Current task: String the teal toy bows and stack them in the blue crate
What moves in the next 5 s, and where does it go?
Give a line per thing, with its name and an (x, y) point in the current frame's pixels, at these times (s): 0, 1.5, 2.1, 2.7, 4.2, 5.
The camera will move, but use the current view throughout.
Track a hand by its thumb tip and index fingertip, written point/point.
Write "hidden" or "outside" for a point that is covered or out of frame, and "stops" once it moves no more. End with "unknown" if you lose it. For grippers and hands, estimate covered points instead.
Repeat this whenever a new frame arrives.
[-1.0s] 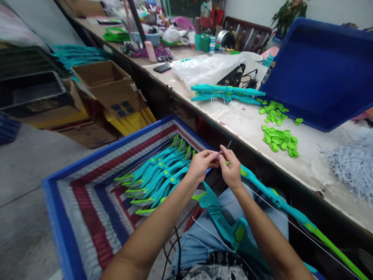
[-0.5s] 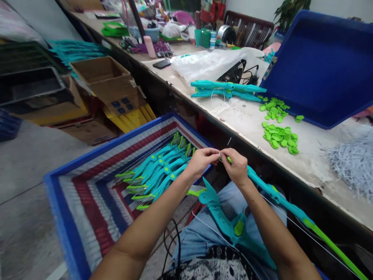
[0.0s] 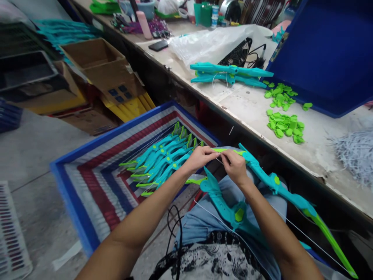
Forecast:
teal toy bow with green tips: (237, 216) (223, 219) (221, 218) (216, 228) (219, 233) (221, 245)
white string: (294, 226) (262, 220) stops
white string: (214, 217) (211, 244) (209, 239) (210, 236) (229, 243) (230, 243)
left hand: (219, 154)/(221, 156) (184, 173)/(187, 174) (183, 166)/(187, 168) (188, 165)/(186, 156) (188, 152)/(189, 155) (196, 154)/(194, 157)
right hand: (222, 154)/(218, 156) (201, 190)/(196, 177) (200, 189)/(196, 176) (199, 190)/(196, 177) (193, 169)/(190, 172) (198, 156)/(191, 145)

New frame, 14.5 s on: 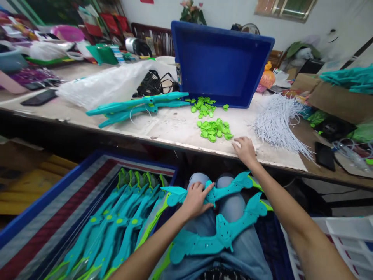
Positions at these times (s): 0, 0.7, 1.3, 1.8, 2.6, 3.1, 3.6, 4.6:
teal toy bow with green tips: (210, 194) (220, 192) (218, 188) (221, 193) (220, 193) (219, 193) stops
small green plastic cap: (235, 143) (240, 143) (238, 174) (224, 198) (219, 195) hidden hidden hidden
small green plastic cap: hidden hidden hidden hidden hidden hidden (233, 136) (218, 193)
left hand: (211, 205)/(214, 183) (222, 201)/(221, 178) (215, 195)/(219, 184) (222, 190)/(218, 192) (221, 198)/(217, 191) (216, 197)/(220, 187) (219, 204)/(221, 186) (220, 183)/(219, 189)
right hand: (232, 146)/(231, 144) (243, 139)/(243, 139) (238, 178)/(236, 173) (227, 204)/(223, 199) (219, 200)/(222, 185) (224, 185)/(222, 181) (231, 137)/(229, 133) (219, 199)/(217, 198)

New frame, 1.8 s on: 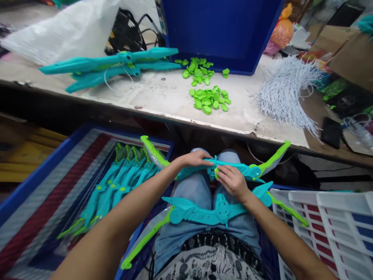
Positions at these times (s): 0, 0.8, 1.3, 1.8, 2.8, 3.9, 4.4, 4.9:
teal toy bow with green tips: (221, 211) (221, 211) (221, 211) (221, 211) (221, 211) (221, 211) (220, 208) (216, 198)
small green plastic cap: hidden hidden hidden (231, 108) (211, 168) (214, 169) (209, 167) (209, 167)
small green plastic cap: hidden hidden hidden hidden hidden (216, 107) (221, 113) (240, 124)
left hand: (214, 165)/(212, 167) (213, 173)/(210, 166) (209, 172)/(214, 163) (212, 178)/(214, 162) (213, 158)/(213, 164) (212, 166)/(213, 156) (225, 220)/(217, 192) (218, 208)/(215, 183)
right hand: (219, 178)/(215, 173) (212, 174)/(215, 160) (217, 161)/(216, 156) (229, 109)/(227, 104) (212, 174)/(209, 172) (213, 111)/(209, 110) (221, 113)/(222, 114) (242, 126)/(243, 130)

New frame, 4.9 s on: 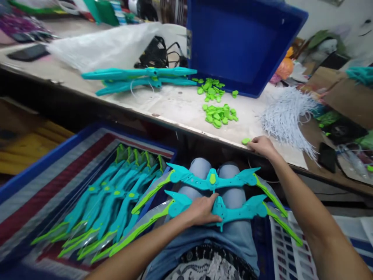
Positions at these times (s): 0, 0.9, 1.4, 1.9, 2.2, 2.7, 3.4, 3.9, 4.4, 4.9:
teal toy bow with green tips: (219, 211) (217, 216) (218, 216) (219, 214) (220, 216) (221, 220) (218, 218) (216, 223) (215, 219) (216, 219)
small green plastic cap: (246, 141) (220, 213) (219, 215) (221, 216) (220, 213) hidden hidden hidden hidden hidden
small green plastic cap: hidden hidden hidden hidden (226, 119) (238, 123) (248, 137) (217, 223) stops
left hand: (220, 221)/(217, 196) (226, 205)/(218, 210) (223, 209)/(218, 208) (217, 235)/(223, 204) (215, 236)/(220, 204) (220, 224)/(208, 222) (221, 209)/(212, 214) (221, 208)/(213, 216) (218, 222)/(216, 212) (218, 222)/(215, 214)
right hand: (248, 143)/(248, 146) (223, 219)/(216, 214) (217, 218)/(218, 198) (227, 130)/(226, 128) (225, 120)/(224, 118) (241, 124)/(238, 126) (246, 139)/(245, 137) (219, 232)/(213, 225) (216, 226)/(220, 209) (213, 228)/(217, 207)

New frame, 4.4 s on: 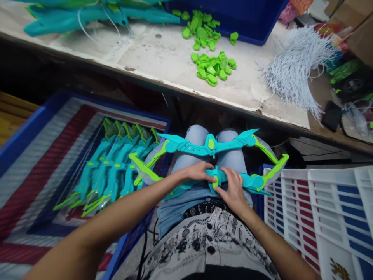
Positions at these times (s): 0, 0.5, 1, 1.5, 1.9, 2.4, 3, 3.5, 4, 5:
teal toy bow with green tips: (214, 179) (215, 179) (214, 178) (209, 174) stops
small green plastic cap: (215, 181) (215, 182) (212, 177) (208, 173) stops
white string: hidden hidden hidden hidden (297, 90) (296, 128) (292, 155) (290, 165) (289, 163) (274, 168)
white string: hidden hidden hidden hidden (299, 90) (298, 129) (295, 153) (293, 159) (292, 161) (277, 160)
left hand: (217, 181)/(215, 174) (217, 181)/(214, 175) (218, 185)/(214, 178) (205, 182)/(219, 172) (213, 151)/(217, 141) (227, 149)/(225, 142) (282, 180)/(274, 181) (282, 191)/(277, 197) (272, 199)/(272, 203) (276, 201)/(276, 206)
right hand: (215, 185)/(218, 171) (212, 186)/(216, 169) (212, 192)/(215, 176) (301, 88)/(297, 89) (294, 84)/(298, 83) (292, 126)/(289, 130) (292, 176)/(282, 174) (286, 191)/(279, 189) (295, 202)/(289, 200) (284, 201)/(279, 196)

